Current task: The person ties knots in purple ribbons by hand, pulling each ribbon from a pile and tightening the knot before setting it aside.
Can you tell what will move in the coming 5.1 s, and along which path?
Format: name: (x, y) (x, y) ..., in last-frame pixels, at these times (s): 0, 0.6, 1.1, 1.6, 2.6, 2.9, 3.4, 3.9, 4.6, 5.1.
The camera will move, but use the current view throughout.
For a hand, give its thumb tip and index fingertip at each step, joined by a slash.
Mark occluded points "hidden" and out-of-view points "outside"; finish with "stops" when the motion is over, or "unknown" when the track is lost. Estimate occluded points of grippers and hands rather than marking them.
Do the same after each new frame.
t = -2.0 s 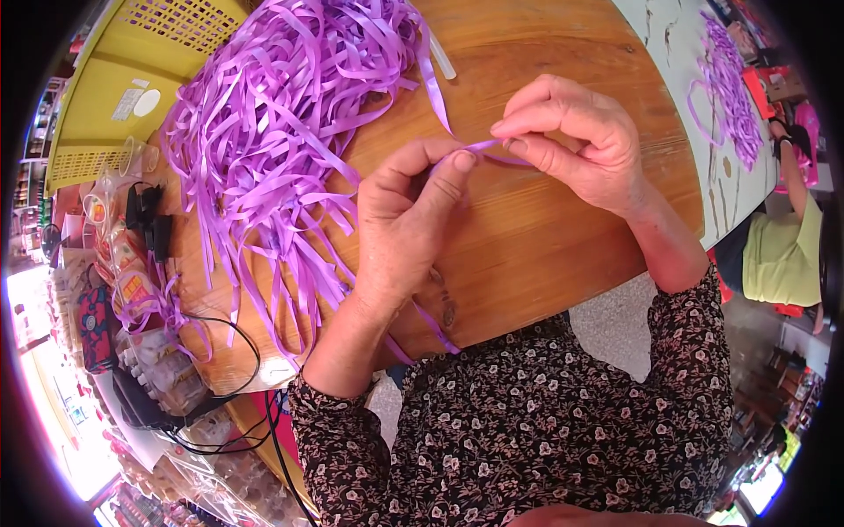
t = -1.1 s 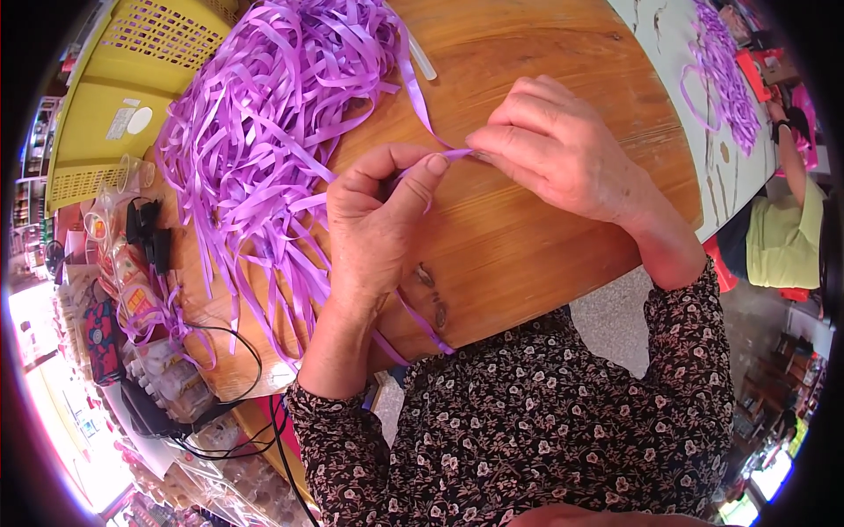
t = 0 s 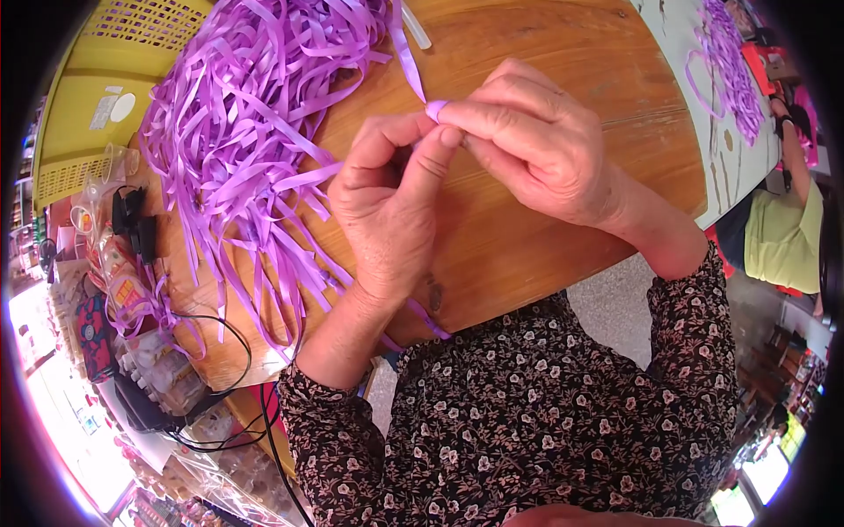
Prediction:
purple satin ribbon: (437, 111) (437, 134) (460, 162) (440, 131) (462, 149) (435, 121) (437, 122) (450, 129) (463, 141) (464, 143)
left hand: (446, 134)/(440, 126) (430, 134)/(435, 124) (453, 155)/(452, 150) (446, 139)/(440, 133) (455, 163)/(455, 146) (422, 135)/(431, 122) (432, 141)/(428, 121) (448, 152)/(438, 121) (436, 133)/(449, 139) (445, 143)/(452, 142)
right hand: (469, 129)/(442, 109) (463, 145)/(432, 122) (495, 157)/(459, 131) (466, 148)/(463, 129) (487, 121)/(465, 133) (469, 128)/(450, 121) (470, 134)/(465, 119) (480, 124)/(479, 119) (470, 154)/(458, 122) (477, 150)/(479, 136)

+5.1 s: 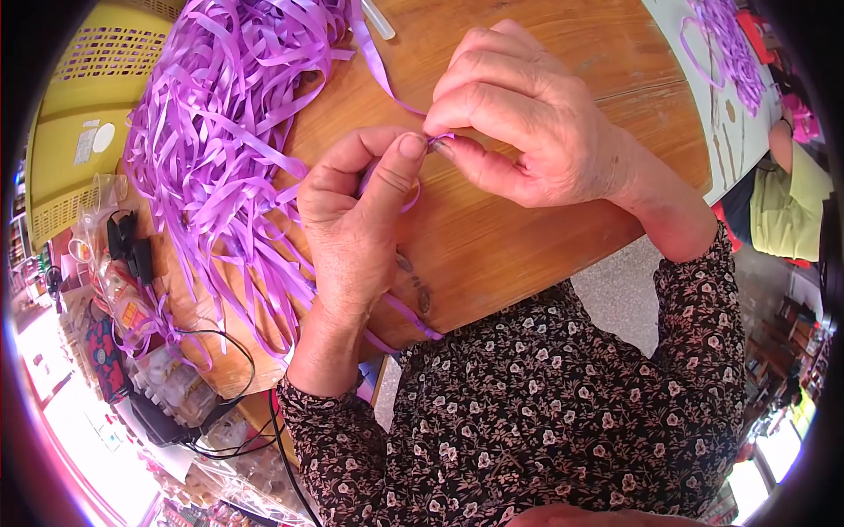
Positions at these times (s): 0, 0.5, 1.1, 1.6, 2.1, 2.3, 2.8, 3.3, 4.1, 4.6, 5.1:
purple satin ribbon: (434, 140) (435, 141) (429, 145) (435, 130) (490, 44) (462, 37) (416, 144) (412, 68) (393, 40) (434, 145) (406, 195)
left hand: (413, 142)/(421, 139) (415, 149)/(415, 142) (407, 147)/(410, 142) (414, 148)/(417, 137) (380, 137)/(374, 128) (361, 125)/(357, 107) (398, 142)/(415, 151) (290, 175)/(279, 162) (166, 251)/(164, 243) (180, 209)/(168, 179) (369, 204)/(292, 113)
right hand: (450, 146)/(447, 131) (481, 126)/(488, 114) (453, 156)/(446, 136) (487, 111)/(478, 100) unknown

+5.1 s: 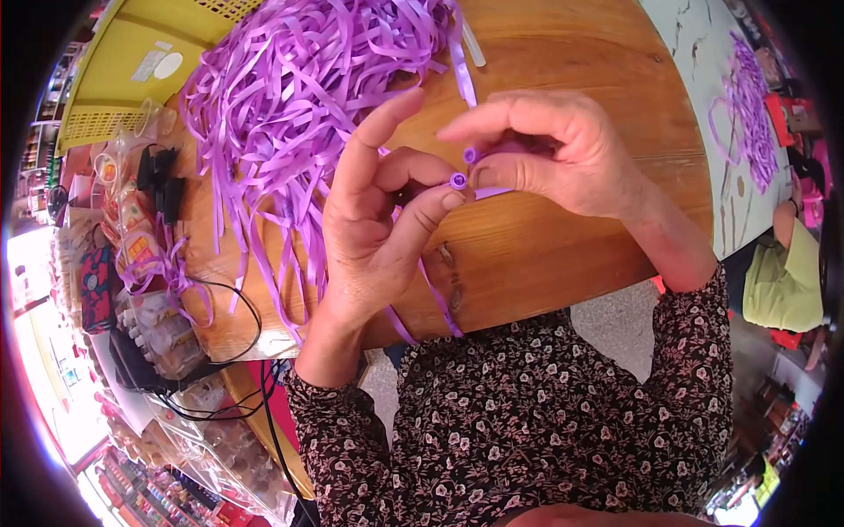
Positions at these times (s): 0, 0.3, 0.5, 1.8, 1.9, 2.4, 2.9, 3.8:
purple satin ribbon: (488, 192) (477, 215) (477, 215) (483, 181) (482, 183) (503, 209) (488, 198) (634, 172)
left hand: (453, 193)/(409, 101) (437, 183)/(432, 155) (433, 183)/(431, 161) (449, 196)/(446, 178) (452, 199)/(447, 183) (454, 218)/(455, 204) (460, 208)/(456, 195) (439, 190)/(446, 169)
right hand: (481, 176)/(451, 131) (475, 184)/(440, 163) (481, 181)/(439, 159) (482, 184)/(472, 167) (483, 187)/(473, 172) (487, 212)/(481, 192) (481, 206)/(473, 185) (746, 102)/(746, 92)

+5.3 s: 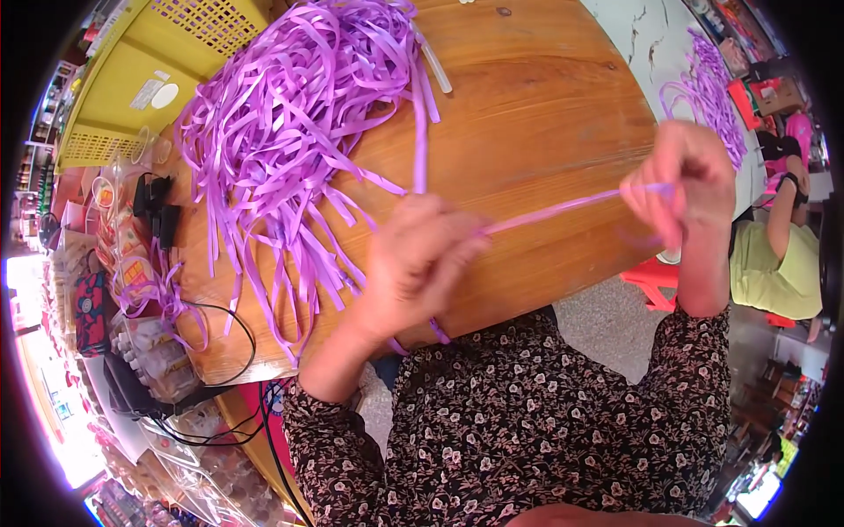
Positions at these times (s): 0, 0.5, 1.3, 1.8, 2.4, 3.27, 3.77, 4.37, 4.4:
purple satin ribbon: (534, 216) (487, 139) (464, 165) (452, 170) (477, 179) (464, 153) (457, 161) (437, 169) (435, 169)
left hand: (478, 244)/(477, 226) (323, 181)/(303, 142) (445, 168)/(450, 171) (443, 178)/(451, 174) (452, 191)/(452, 184) (460, 177)/(458, 157) (450, 169)/(450, 160) (439, 175)/(445, 169) (438, 175)/(444, 169)
right hand: (693, 221)/(674, 209) (568, 126)/(553, 122) (515, 161)/(505, 132) (475, 194)/(476, 181) (503, 195)/(517, 187) (484, 175)/(463, 152) (470, 179)/(459, 151) (478, 190)/(452, 162) (476, 189)/(450, 164)

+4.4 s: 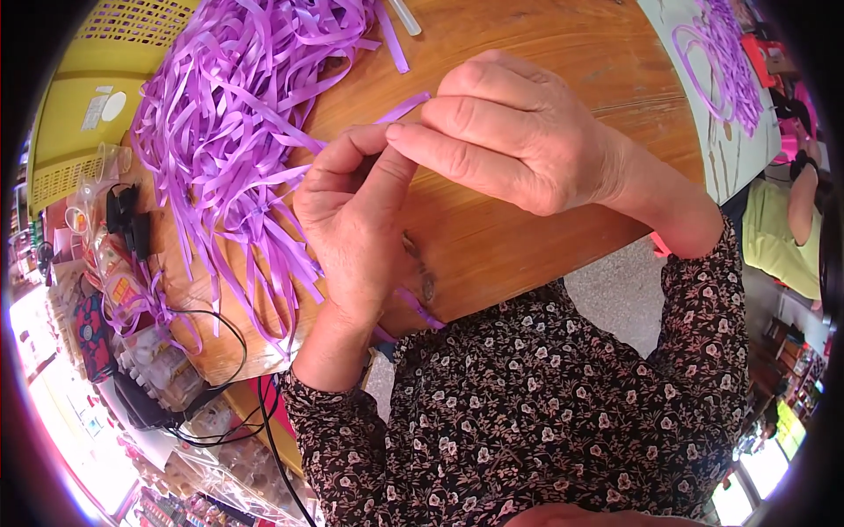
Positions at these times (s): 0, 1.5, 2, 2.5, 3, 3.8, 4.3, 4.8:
purple satin ribbon: (392, 140) (413, 127) (404, 124) (423, 125) (429, 132) (436, 137) (437, 137) (439, 129)
left hand: (403, 142)/(409, 134) (407, 144)/(404, 126) (388, 134)/(395, 120) (419, 145)/(415, 122) (423, 150)/(418, 130) (423, 150)/(423, 138) (429, 150)/(423, 135) (422, 149)/(425, 126)
right hand: (453, 156)/(411, 131) (436, 125)/(424, 117) (441, 137)/(427, 120) (452, 132)/(449, 123) (455, 132)/(455, 124) (449, 155)/(426, 110) (459, 133)/(457, 122) (460, 123)/(456, 112)

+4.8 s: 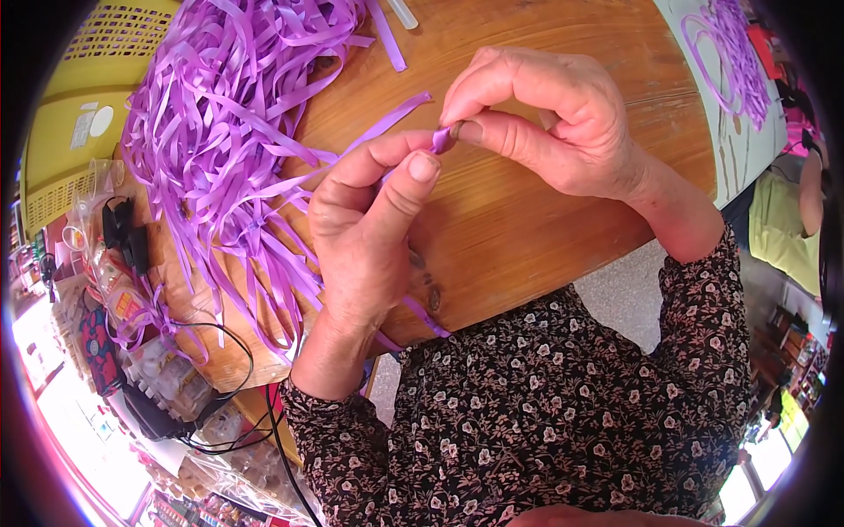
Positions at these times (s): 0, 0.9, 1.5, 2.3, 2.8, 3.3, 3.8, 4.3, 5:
purple satin ribbon: (442, 138) (476, 170) (358, 301) (451, 120) (400, 81) (465, 109) (464, 109) (465, 104) (451, 112)
left hand: (424, 161)/(426, 134) (443, 179)/(445, 174) (268, 352)/(311, 297) (201, 172)/(121, 166) (276, 149)/(273, 129) (443, 92)/(475, 89) (460, 122)/(467, 99) (442, 128)/(445, 120) (424, 125)/(421, 113)
right hand: (465, 131)/(460, 120) (515, 167)/(492, 135) (376, 301)/(346, 282) (502, 133)/(478, 124) (535, 54)/(518, 46) (486, 116)/(473, 99) (487, 112)/(469, 97) (503, 94)/(482, 65) (490, 120)/(469, 99)

